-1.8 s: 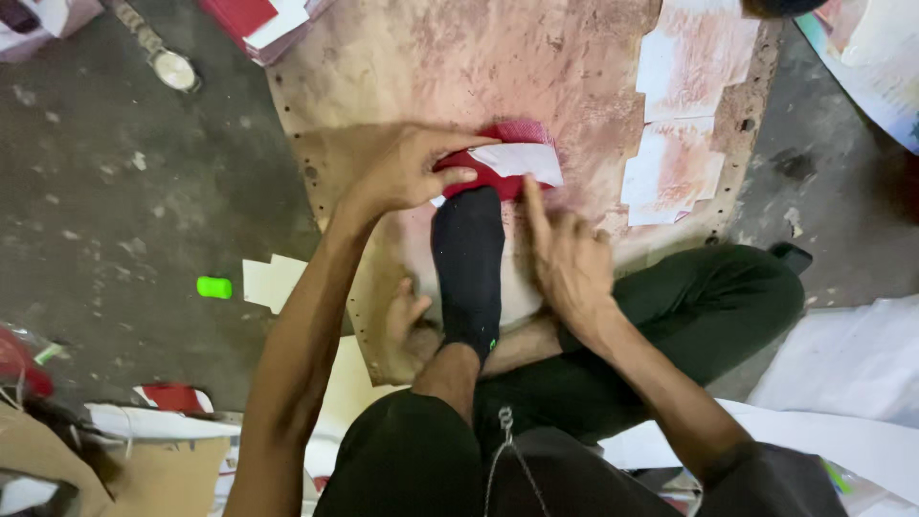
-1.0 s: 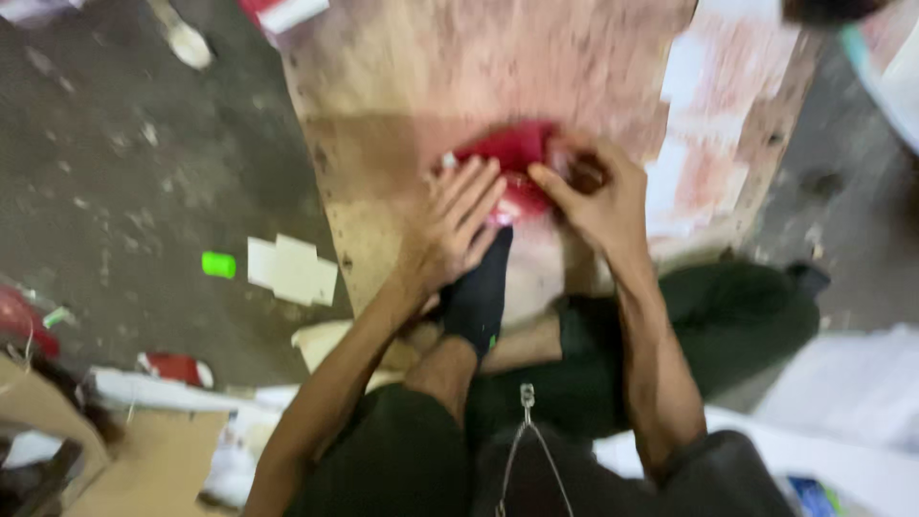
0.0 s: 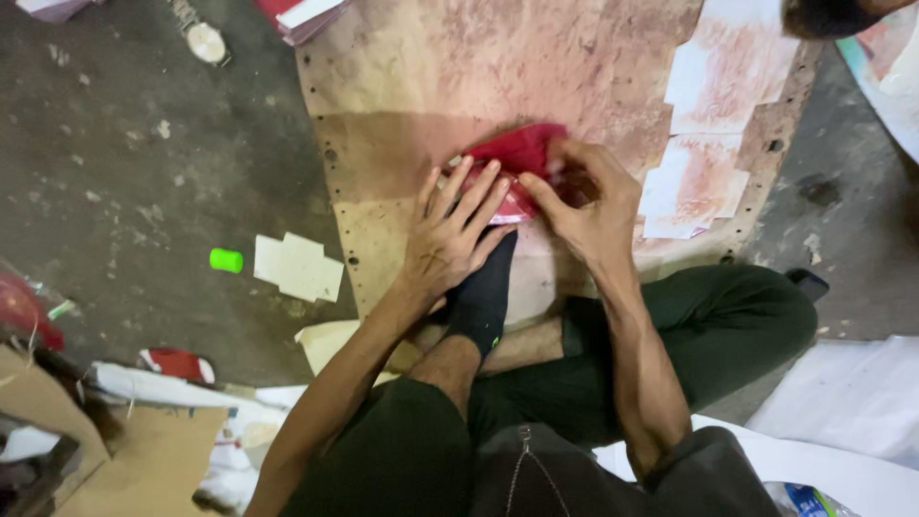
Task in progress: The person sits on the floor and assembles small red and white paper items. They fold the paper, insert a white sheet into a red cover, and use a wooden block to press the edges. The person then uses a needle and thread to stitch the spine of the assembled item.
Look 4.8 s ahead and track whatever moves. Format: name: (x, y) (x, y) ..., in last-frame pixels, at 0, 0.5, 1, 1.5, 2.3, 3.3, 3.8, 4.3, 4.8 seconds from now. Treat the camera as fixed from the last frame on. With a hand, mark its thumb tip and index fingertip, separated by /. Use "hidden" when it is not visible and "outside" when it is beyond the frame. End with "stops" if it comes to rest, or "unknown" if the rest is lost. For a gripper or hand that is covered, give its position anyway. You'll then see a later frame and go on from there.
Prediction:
left hand: (509, 227)/(503, 176) (507, 225)/(502, 175) (506, 230)/(497, 178) (501, 227)/(494, 177) (501, 229)/(489, 177) (492, 226)/(487, 180) stops
right hand: (552, 165)/(565, 147) (542, 164)/(562, 143) (540, 164)/(558, 145) (526, 174)/(546, 153) (533, 169)/(543, 147) (506, 189)/(529, 158) (519, 169)/(533, 148) (514, 171)/(530, 150) (518, 163)/(526, 149)

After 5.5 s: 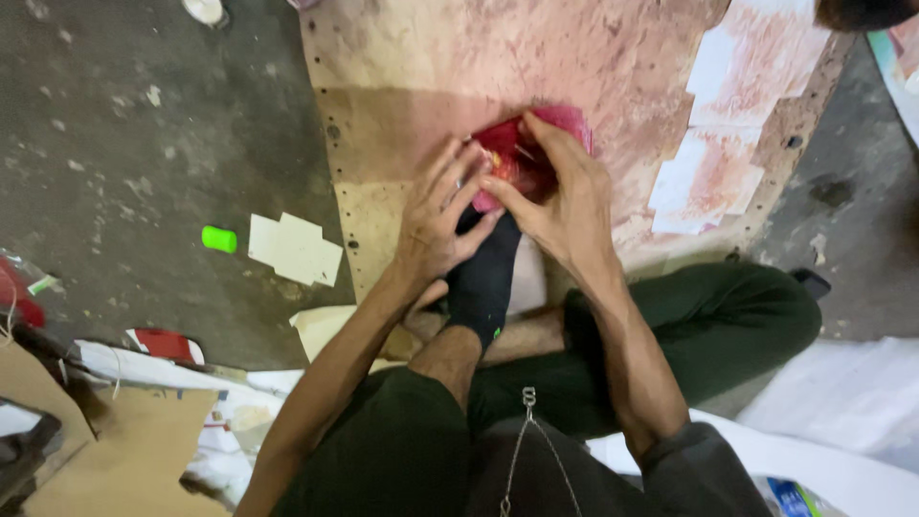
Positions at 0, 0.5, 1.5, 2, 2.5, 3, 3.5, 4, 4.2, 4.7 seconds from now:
stack of folded red paper cartons: (520, 155) (511, 153) (504, 162) (506, 152) (496, 157) (509, 150) stops
left hand: (497, 219)/(487, 172) (494, 215)/(480, 168) (493, 214)/(475, 163) (488, 212)/(471, 160) (479, 205)/(473, 166) (480, 207)/(473, 165) (483, 206)/(473, 162) (482, 206)/(465, 156) (480, 211)/(472, 169) (472, 203)/(466, 170)
right hand: (503, 178)/(525, 145) (517, 160)/(532, 137) (511, 163)/(525, 141) (490, 171)/(512, 144) (508, 151)/(527, 111) (496, 163)/(517, 128) (490, 173)/(510, 141) (492, 172)/(513, 146) (500, 162)/(522, 131) (497, 166)/(514, 136)

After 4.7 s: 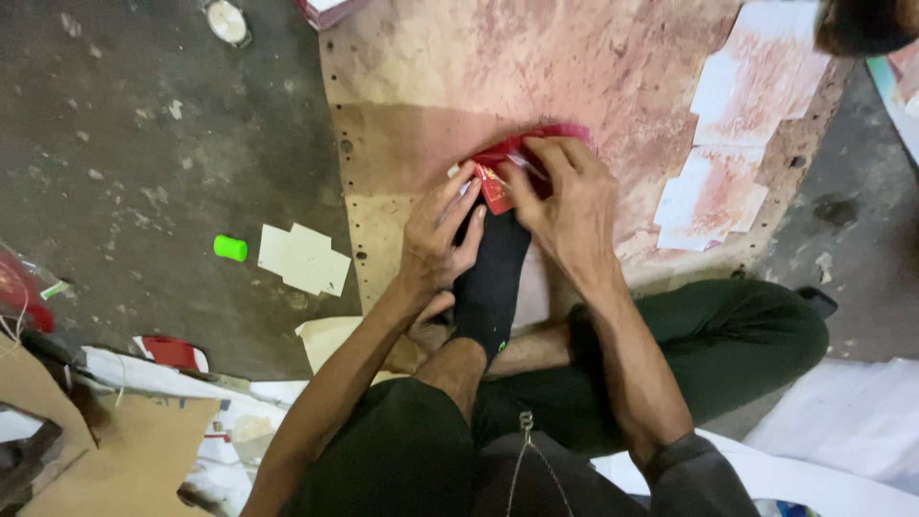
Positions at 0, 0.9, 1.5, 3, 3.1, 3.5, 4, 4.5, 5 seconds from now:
stack of folded red paper cartons: (514, 162) (528, 137) (531, 182) (523, 197) (533, 218) (525, 203) (532, 216) (538, 210) (518, 120)
left hand: (478, 209)/(472, 176) (511, 205)/(511, 145) (525, 183)/(524, 117) (533, 232)/(497, 136) (539, 239)/(504, 139) (510, 177)/(512, 148) (504, 175)/(508, 154) (539, 205)/(526, 176) (519, 118)/(498, 94)
right hand: (503, 172)/(519, 143) (524, 182)/(522, 147) (558, 163)/(592, 138) (602, 215)/(576, 137) (576, 227)/(580, 135) (531, 204)/(610, 138) (539, 211)/(582, 139) (650, 133)/(585, 166) (454, 220)/(523, 139)

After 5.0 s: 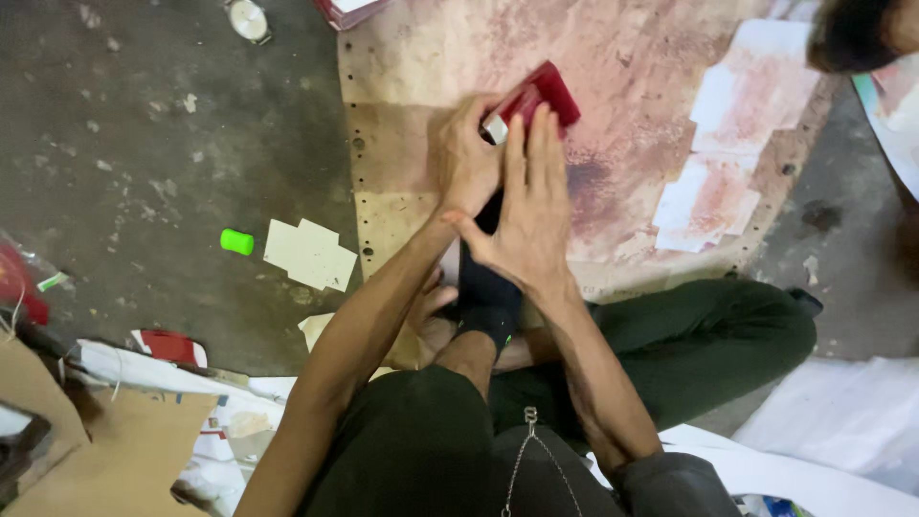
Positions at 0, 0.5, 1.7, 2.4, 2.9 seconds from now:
stack of folded red paper cartons: (531, 103) (472, 191) (179, 367) (158, 361) (158, 361)
stack of flat red and white carton blanks: (349, 9) (349, 9) (349, 9) outside (311, 55)
left hand: (521, 116)/(502, 93) (477, 208)/(476, 171) (198, 377)/(197, 368) outside (309, 79)/(262, 52)
right hand: (459, 209)/(530, 129) (495, 170)/(512, 124) (414, 68)/(413, 29) outside (439, 82)/(460, 18)

